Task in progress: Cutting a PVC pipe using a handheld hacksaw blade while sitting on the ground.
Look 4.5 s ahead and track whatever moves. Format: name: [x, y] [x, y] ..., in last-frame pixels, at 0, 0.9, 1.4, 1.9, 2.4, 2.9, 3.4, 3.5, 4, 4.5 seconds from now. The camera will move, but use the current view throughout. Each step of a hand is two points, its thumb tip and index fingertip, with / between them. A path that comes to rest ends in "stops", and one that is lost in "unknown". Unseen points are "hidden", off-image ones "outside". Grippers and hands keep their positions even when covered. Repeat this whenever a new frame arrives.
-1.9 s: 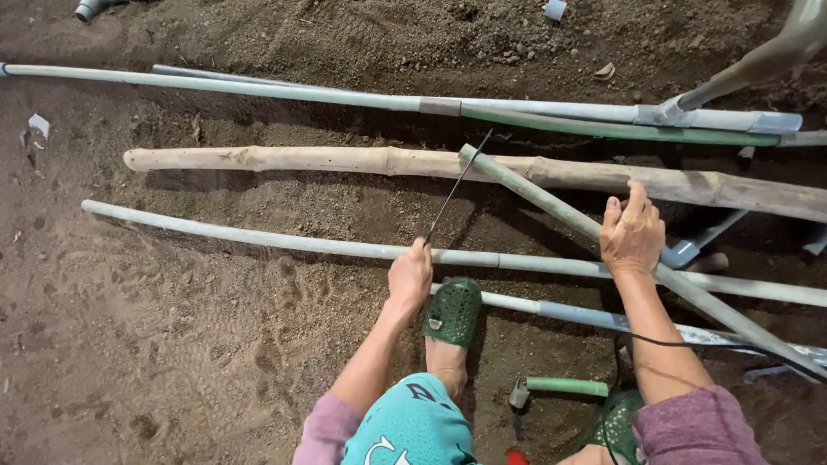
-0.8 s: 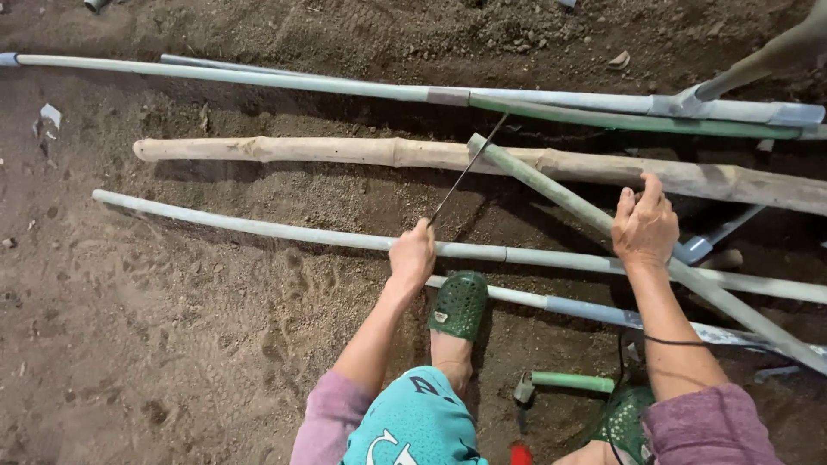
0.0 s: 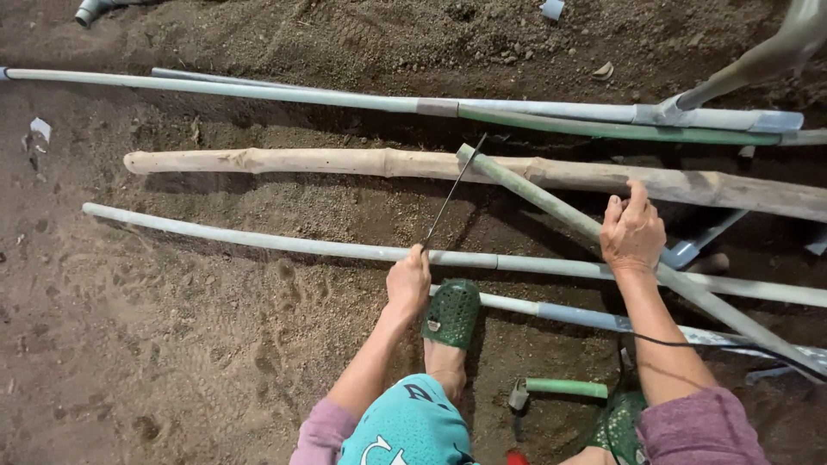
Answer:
thin hacksaw blade: [454, 190] [461, 177] [466, 176] [479, 163] [482, 154] [464, 176] [460, 179] [453, 192] [455, 193] [448, 196]
left hand: [426, 253]/[423, 250] [434, 238]/[432, 241] [435, 232]/[431, 237] [446, 219]/[439, 224] [448, 215]/[444, 221] [434, 240]/[430, 243] [431, 244]/[427, 246] [425, 251]/[421, 255] [428, 253]/[424, 257] [417, 258]/[413, 259]
right hand: [617, 196]/[631, 182] [618, 198]/[631, 184] [612, 199]/[621, 185] [584, 198]/[598, 174] [579, 190]/[595, 170] [583, 184]/[600, 167] [578, 183]/[596, 167] [576, 183]/[595, 168] [564, 191]/[584, 168] [572, 188]/[586, 169]

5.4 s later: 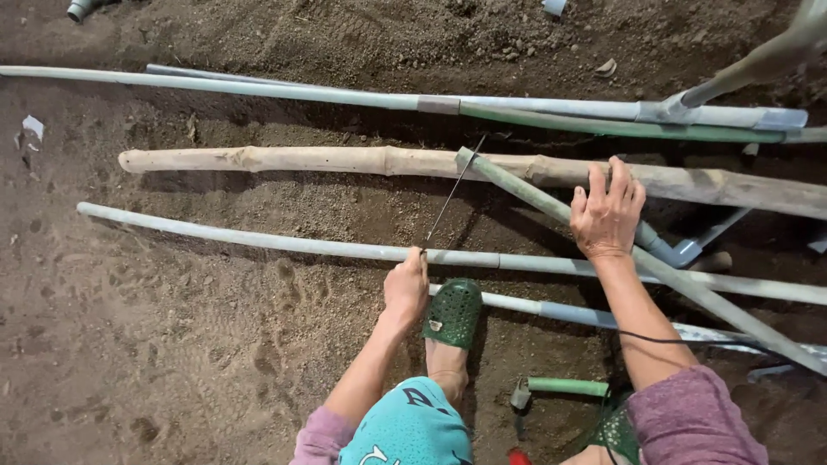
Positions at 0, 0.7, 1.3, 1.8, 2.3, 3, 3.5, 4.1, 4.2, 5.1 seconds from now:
thin hacksaw blade: [455, 190] [464, 173] [471, 172] [483, 157] [483, 151] [461, 180] [464, 175] [463, 177] [469, 168] [462, 171]
short greenish-gray PVC pipe: [643, 260] [644, 259] [610, 199] [615, 217] [623, 235] [631, 254] stops
left hand: [426, 255]/[423, 258] [431, 237]/[427, 241] [445, 240]/[438, 244] [448, 215]/[445, 225] [446, 218]/[437, 224] [431, 240]/[426, 249] [430, 236]/[426, 247] [428, 235]/[424, 246] [434, 222]/[429, 231] [430, 232]/[425, 237]
right hand: [577, 185]/[593, 165] [584, 185]/[599, 167] [609, 158]/[616, 179] [604, 169]/[607, 152] [592, 185]/[603, 168] [583, 193]/[598, 169] [582, 196]/[596, 173] [589, 195]/[594, 176] [586, 195]/[589, 179] [575, 193]/[584, 198]

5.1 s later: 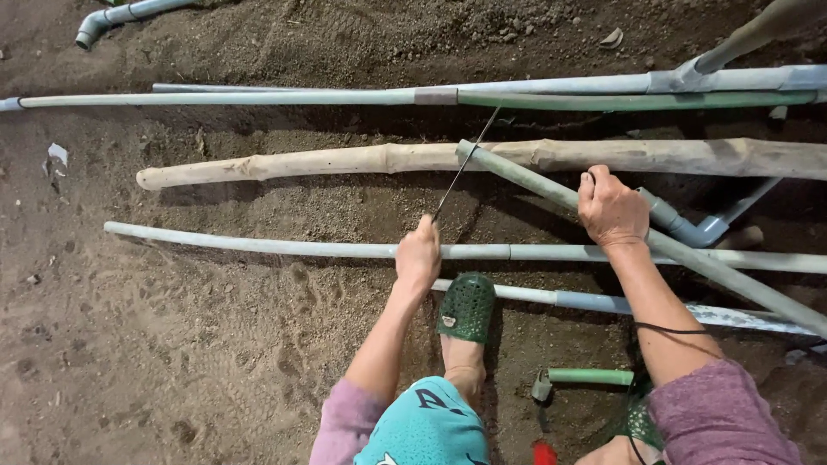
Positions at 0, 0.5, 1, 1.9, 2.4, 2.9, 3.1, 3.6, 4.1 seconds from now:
thin hacksaw blade: [467, 163] [466, 166] [465, 167] [459, 176] [452, 180] [452, 178] [464, 157] [455, 180] [472, 158]
short greenish-gray PVC pipe: [646, 238] [649, 237] [649, 240] [661, 245] [659, 242] [655, 237] [662, 239] stops
left hand: [438, 227]/[434, 232] [438, 232]/[434, 236] [436, 235]/[434, 233] [435, 244]/[431, 245] [431, 247]/[427, 245] [431, 245]/[428, 243] [434, 237]/[431, 228] [424, 244]/[423, 243] [444, 224]/[440, 224]

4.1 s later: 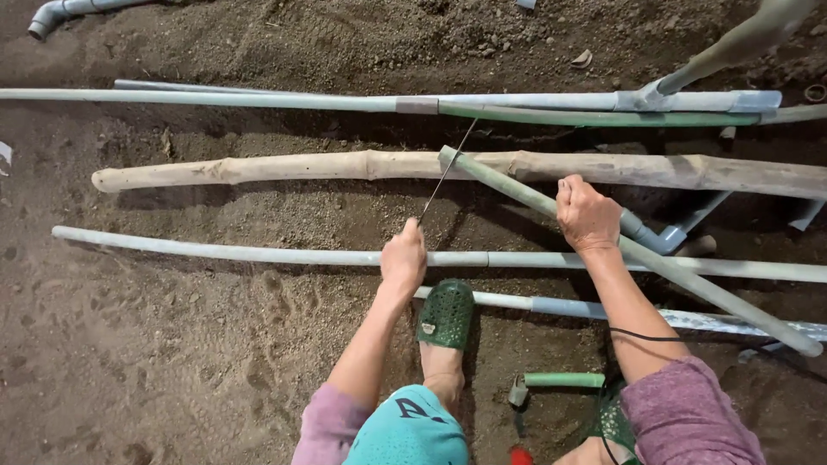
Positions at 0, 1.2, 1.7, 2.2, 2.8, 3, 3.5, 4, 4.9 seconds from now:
thin hacksaw blade: [448, 169] [457, 161] [460, 155] [456, 161] [448, 171] [430, 208] [440, 190] [453, 166] [440, 188]
left hand: [421, 234]/[416, 234] [426, 236]/[424, 234] [429, 227]/[425, 228] [425, 233]/[423, 231] [422, 239]/[421, 234] [410, 273]/[407, 271] [417, 259]/[415, 260] [425, 238]/[423, 234] [414, 257]/[411, 253]

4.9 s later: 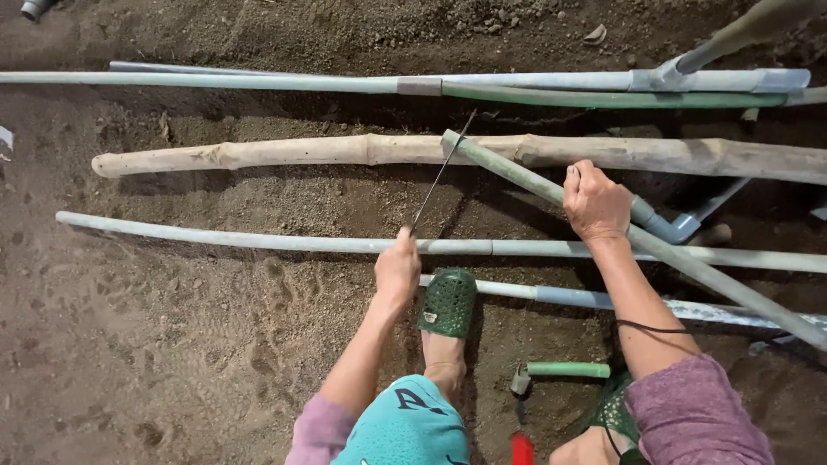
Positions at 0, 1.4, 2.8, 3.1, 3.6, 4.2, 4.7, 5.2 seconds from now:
thin hacksaw blade: [443, 169] [461, 141] [450, 154] [456, 148] [448, 163] [444, 173] [462, 156] [465, 133]
left hand: [416, 240]/[413, 236] [429, 218]/[425, 218] [422, 225]/[418, 226] [427, 218]/[423, 220] [422, 237]/[418, 238] [420, 244]/[416, 243] [430, 226]/[425, 228] [433, 213]/[429, 216]

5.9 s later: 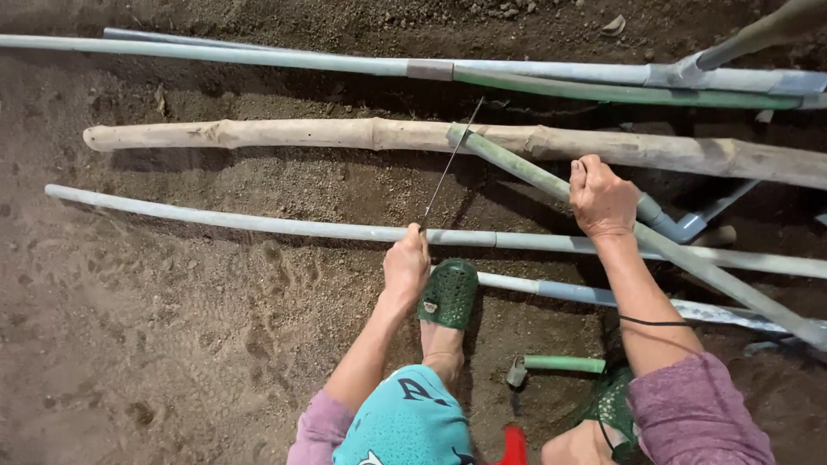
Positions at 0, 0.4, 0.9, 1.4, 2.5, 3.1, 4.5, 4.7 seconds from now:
thin hacksaw blade: [451, 161] [464, 136] [465, 131] [462, 133] [457, 144] [450, 153] [452, 149] [447, 160]
left hand: [426, 234]/[422, 235] [433, 215]/[431, 211] [435, 211]/[432, 210] [430, 214]/[428, 213] [427, 219]/[425, 218] [423, 232]/[421, 229] [423, 224]/[420, 223] [420, 235]/[417, 234]

